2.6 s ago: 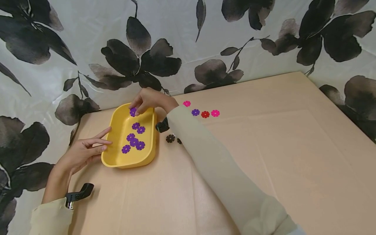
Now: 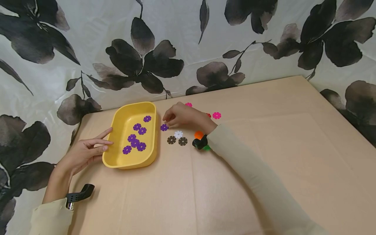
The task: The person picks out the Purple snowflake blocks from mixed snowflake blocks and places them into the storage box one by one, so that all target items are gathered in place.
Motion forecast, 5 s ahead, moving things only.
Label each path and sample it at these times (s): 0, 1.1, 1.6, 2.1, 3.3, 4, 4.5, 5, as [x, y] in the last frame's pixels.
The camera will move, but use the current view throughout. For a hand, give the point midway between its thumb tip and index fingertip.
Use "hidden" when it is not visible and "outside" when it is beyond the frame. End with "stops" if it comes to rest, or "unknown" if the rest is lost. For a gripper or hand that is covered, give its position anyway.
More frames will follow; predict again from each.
purple snowflake block: [164, 127] [170, 122] [174, 120] [173, 118] [174, 114] [175, 116] [173, 117] [171, 116]
right hand: [163, 124] [168, 125] [171, 121] [172, 119] [171, 116] [172, 118] [171, 119] [168, 118]

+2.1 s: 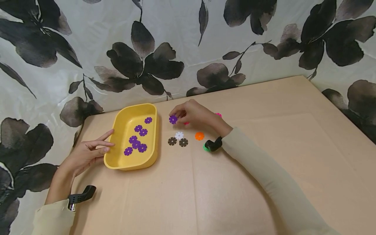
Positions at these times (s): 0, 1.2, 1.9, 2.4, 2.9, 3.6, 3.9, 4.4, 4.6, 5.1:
purple snowflake block: [173, 119] [174, 115] [175, 117] [173, 118] [171, 117] [170, 118] [168, 119] [162, 120] [159, 121] [151, 122]
right hand: [172, 120] [171, 117] [172, 120] [171, 120] [168, 119] [168, 118] [166, 120] [159, 121] [156, 122] [149, 124]

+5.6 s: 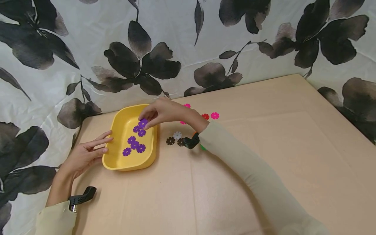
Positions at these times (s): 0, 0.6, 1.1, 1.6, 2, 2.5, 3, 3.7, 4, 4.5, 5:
purple snowflake block: [143, 123] [137, 127] [134, 128] [132, 128] [132, 128] [135, 132] [146, 140] stops
right hand: [140, 125] [133, 129] [129, 130] [128, 129] [129, 128] [130, 131] [133, 131] [173, 113] [192, 116] stops

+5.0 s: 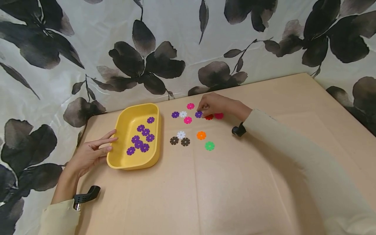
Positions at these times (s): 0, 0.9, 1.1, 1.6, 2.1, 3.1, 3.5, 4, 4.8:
purple snowflake block: [199, 114] [200, 114] [199, 113] [198, 114] [198, 116] [197, 111] [195, 110] [195, 111] [190, 114]
right hand: [199, 114] [199, 115] [199, 115] [198, 115] [196, 118] [195, 113] [194, 112] [193, 113] [189, 116]

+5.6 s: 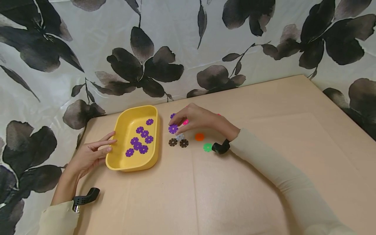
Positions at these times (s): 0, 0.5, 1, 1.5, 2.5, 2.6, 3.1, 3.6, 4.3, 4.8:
purple snowflake block: [173, 129] [165, 131] [156, 132] [144, 138] [130, 125] [130, 124] [132, 125] [131, 124] [131, 126] [132, 130]
right hand: [172, 131] [163, 133] [154, 134] [141, 140] [126, 125] [127, 125] [129, 126] [127, 125] [126, 123] [128, 118]

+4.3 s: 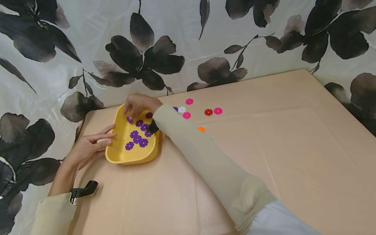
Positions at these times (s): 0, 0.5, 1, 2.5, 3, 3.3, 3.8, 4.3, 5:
right hand: [125, 117] [127, 112] [157, 105] [172, 110] [171, 110] [171, 109] [173, 108] [172, 107] [169, 106]

